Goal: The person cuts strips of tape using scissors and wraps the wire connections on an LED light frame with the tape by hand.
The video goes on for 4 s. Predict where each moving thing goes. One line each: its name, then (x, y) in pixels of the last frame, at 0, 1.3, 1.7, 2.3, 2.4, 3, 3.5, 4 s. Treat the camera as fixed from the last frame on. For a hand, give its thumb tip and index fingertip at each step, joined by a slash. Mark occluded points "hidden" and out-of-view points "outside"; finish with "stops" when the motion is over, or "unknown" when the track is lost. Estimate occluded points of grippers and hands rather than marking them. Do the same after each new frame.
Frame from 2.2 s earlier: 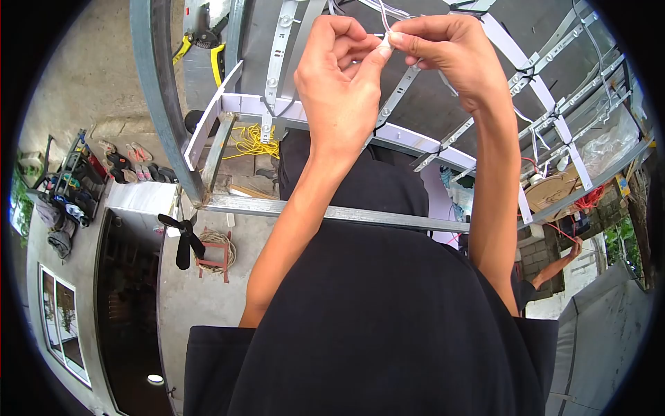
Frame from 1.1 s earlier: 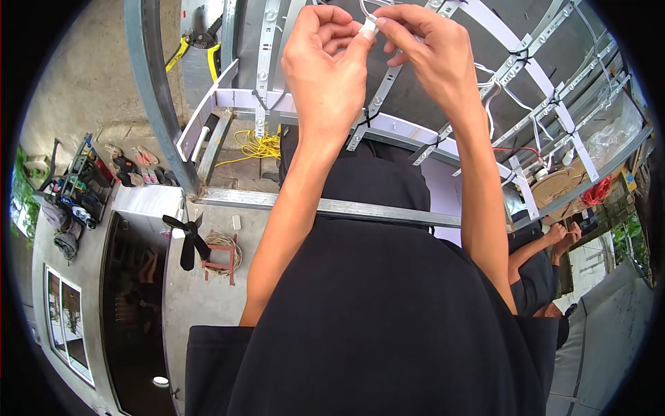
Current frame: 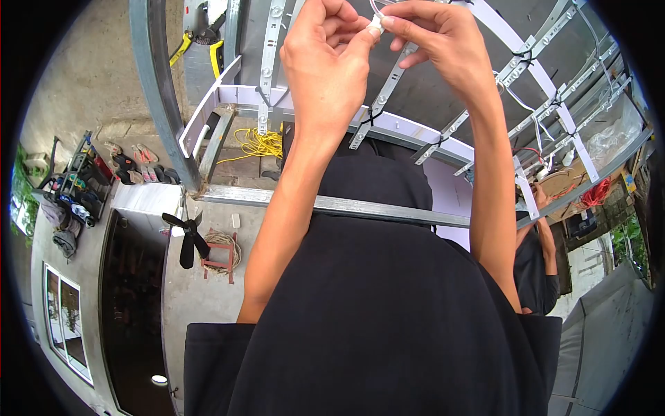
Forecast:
white wire bundle: (374, 8) (386, 17) (398, 16) (380, 14) stops
white tape strip: (375, 26) (397, 28) (407, 23) (395, 22) (395, 20) (391, 17) hidden hidden
left hand: (372, 27)/(353, 16) (395, 22)/outside (398, 12)/outside (375, 7)/(377, 11) (375, 7)/(378, 11) (370, 4)/(373, 8) (368, 2)/(366, 8) (371, 3)/(372, 6)
right hand: (388, 18)/(380, 20) (396, 44)/(390, 23) (392, 36)/(390, 24) (393, 27)/(390, 24) (393, 24)/(389, 24) (392, 26)/(398, 15) (378, 24)/(376, 16) (370, 28)/(381, 23)

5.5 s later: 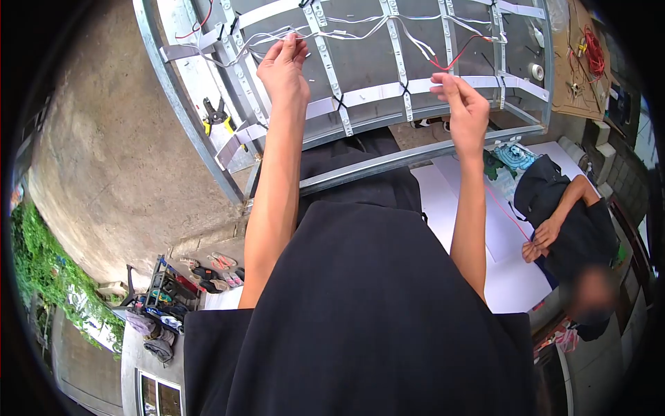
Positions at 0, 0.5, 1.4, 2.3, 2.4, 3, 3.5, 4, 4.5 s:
white wire bundle: (291, 37) (277, 39) stops
white tape strip: hidden (492, 146) (498, 150) (318, 56) (304, 53) (257, 47) (244, 58) (268, 65) (253, 47)
left hand: (290, 36)/(293, 36) (283, 36)/(286, 38) (286, 52)/(288, 52) (312, 55)/(312, 56) (297, 54)/(295, 55) (261, 60)/(254, 51) (250, 74)/(241, 61) (259, 70)/(257, 65) (251, 53)/(247, 48)
right hand: (445, 76)/(435, 74) (511, 154)/(503, 148) (502, 153)/(496, 158) (327, 54)/(323, 53) (308, 53)/(302, 52) (289, 34)/(293, 26) (293, 33)/(298, 33) (291, 26)/(296, 26) (288, 30)/(291, 37)

